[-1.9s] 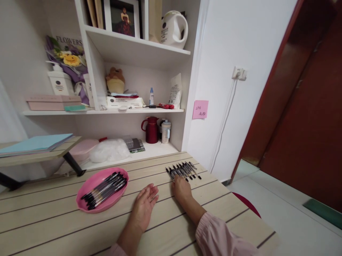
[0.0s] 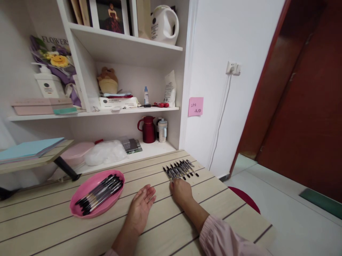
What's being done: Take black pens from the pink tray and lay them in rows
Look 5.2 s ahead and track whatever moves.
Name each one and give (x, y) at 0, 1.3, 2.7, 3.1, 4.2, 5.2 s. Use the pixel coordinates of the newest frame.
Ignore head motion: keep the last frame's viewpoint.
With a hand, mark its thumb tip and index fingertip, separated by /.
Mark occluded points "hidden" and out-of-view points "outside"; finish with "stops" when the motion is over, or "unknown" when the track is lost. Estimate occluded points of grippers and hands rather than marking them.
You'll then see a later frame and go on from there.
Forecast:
black gel pen: hidden hidden (162, 218) (163, 222) (158, 228) (158, 228)
clear and black pen cap: hidden hidden (168, 198) (170, 196) (169, 196) (174, 192)
left hand: (147, 190)/(148, 186) (107, 190)/(108, 190) (166, 210)/(166, 213) (169, 215)/(170, 215) (164, 211)/(164, 213) (162, 214)/(166, 217)
right hand: (173, 184)/(175, 185) (153, 215)/(158, 215) (164, 190)/(160, 204) (170, 184)/(166, 191) (160, 194)/(162, 200) (169, 187)/(167, 188)

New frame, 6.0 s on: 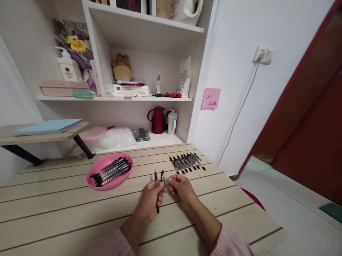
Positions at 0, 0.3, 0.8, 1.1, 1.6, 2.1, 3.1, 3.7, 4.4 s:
black gel pen: (157, 192) (157, 193) (155, 193) (153, 192) (154, 192) (154, 192) (154, 193) (154, 193) (152, 186)
clear and black pen cap: (162, 176) (161, 177) (159, 177) (166, 169) (169, 162) stops
left hand: (165, 183)/(163, 185) (165, 184)/(163, 186) (164, 182)/(163, 185) (161, 180)/(162, 181) (162, 181)/(164, 183) (163, 182)/(164, 182) (163, 181)/(165, 183) (163, 181)/(165, 184) (152, 177)/(157, 176)
right hand: (167, 178)/(170, 180) (163, 182)/(167, 184) (162, 181)/(165, 184) (170, 172)/(172, 176) (173, 166)/(173, 166) (173, 166)/(174, 166) (176, 177)/(175, 179) (175, 170)/(176, 171) (161, 197)/(160, 200)

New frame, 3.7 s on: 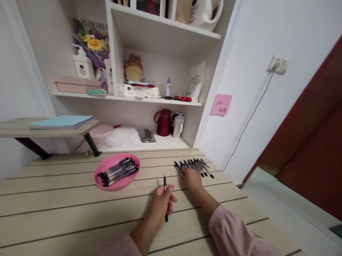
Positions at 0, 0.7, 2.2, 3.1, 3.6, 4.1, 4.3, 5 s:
black gel pen: (166, 198) (163, 191) (180, 171) (182, 173) stops
black gel pen: hidden hidden hidden hidden (137, 165) (171, 203) (170, 207) (165, 206)
clear and black pen cap: hidden hidden hidden hidden (148, 156) (175, 182) (175, 184) (182, 169)
left hand: (173, 187)/(173, 189) (161, 180)/(166, 180) (165, 182)/(168, 180) (123, 172)/(122, 174) (142, 167)/(139, 170) (177, 196)/(173, 202) (177, 198)/(176, 201) (171, 196)/(172, 190)
right hand: (183, 175)/(184, 176) (169, 203)/(169, 206) (184, 181)/(183, 180) (165, 196)/(164, 198) (165, 186)/(164, 195) (173, 179)/(171, 187) (174, 179)/(171, 186) (179, 172)/(179, 173)

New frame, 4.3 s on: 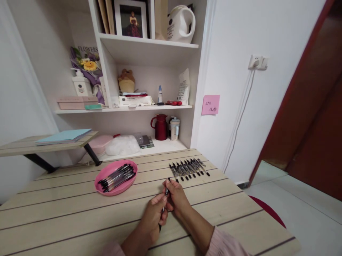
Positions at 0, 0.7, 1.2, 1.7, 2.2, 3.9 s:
black gel pen: (164, 206) (159, 205) stops
clear and black pen cap: (168, 184) (177, 170) (170, 171) (168, 171) (169, 167) (171, 173)
left hand: (169, 196)/(169, 200) (163, 196)/(166, 190) (160, 192)/(163, 188) (160, 192)/(163, 188) (160, 192)/(163, 188) (163, 190)/(164, 194)
right hand: (166, 179)/(164, 186) (174, 173)/(174, 174) (172, 175)/(171, 173) (168, 173)/(171, 172) (169, 170)/(170, 174) (162, 179)/(161, 183)

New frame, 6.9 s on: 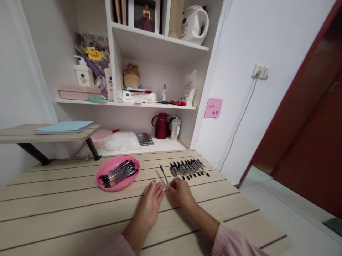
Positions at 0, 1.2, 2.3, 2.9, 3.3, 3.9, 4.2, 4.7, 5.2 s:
black gel pen: (165, 178) (170, 172) (173, 172) stops
clear and black pen cap: hidden hidden (173, 187) (176, 182) (181, 178) (213, 181) (218, 180) (221, 182) (224, 183)
left hand: (154, 182)/(156, 182) (158, 182)/(158, 180) (176, 196)/(170, 196) (177, 198)/(176, 193) (176, 199)/(176, 193) stops
right hand: (172, 189)/(170, 190) (170, 186)/(169, 189) (173, 177)/(171, 184) (178, 175)/(173, 178) (183, 172)/(180, 173) (215, 189)/(211, 182) (222, 186)/(220, 184) (223, 187)/(221, 187) (227, 186)/(226, 187)

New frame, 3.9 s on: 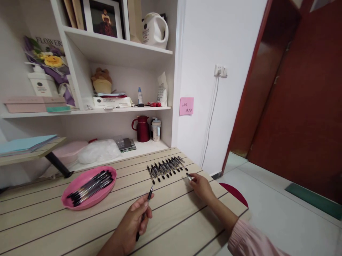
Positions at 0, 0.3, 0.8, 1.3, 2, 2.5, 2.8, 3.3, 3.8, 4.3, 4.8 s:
black gel pen: (145, 212) (145, 213) (146, 213) (146, 212) (162, 209) (158, 211) (158, 212) (158, 213) (158, 213) (159, 206) (181, 183)
clear and black pen cap: (189, 176) (194, 174) (197, 175) (200, 175) stops
left hand: (151, 203)/(153, 195) (152, 203)/(153, 195) (152, 203)/(154, 196) (152, 203)/(153, 197) (167, 198)/(165, 193) (160, 195)/(162, 197) (159, 195)/(162, 197) (161, 196)/(162, 199) (161, 196)/(162, 198) (157, 195)/(156, 193) (156, 194)/(160, 189)
right hand: (191, 183)/(188, 178) (198, 179)/(197, 178) (199, 179)/(198, 180) (202, 178)/(202, 179) (168, 180)/(167, 188) (161, 179)/(156, 187) (161, 180)/(156, 187) (162, 180)/(156, 185) (165, 177)/(165, 179) (166, 211)/(165, 213) (186, 195)/(186, 196)

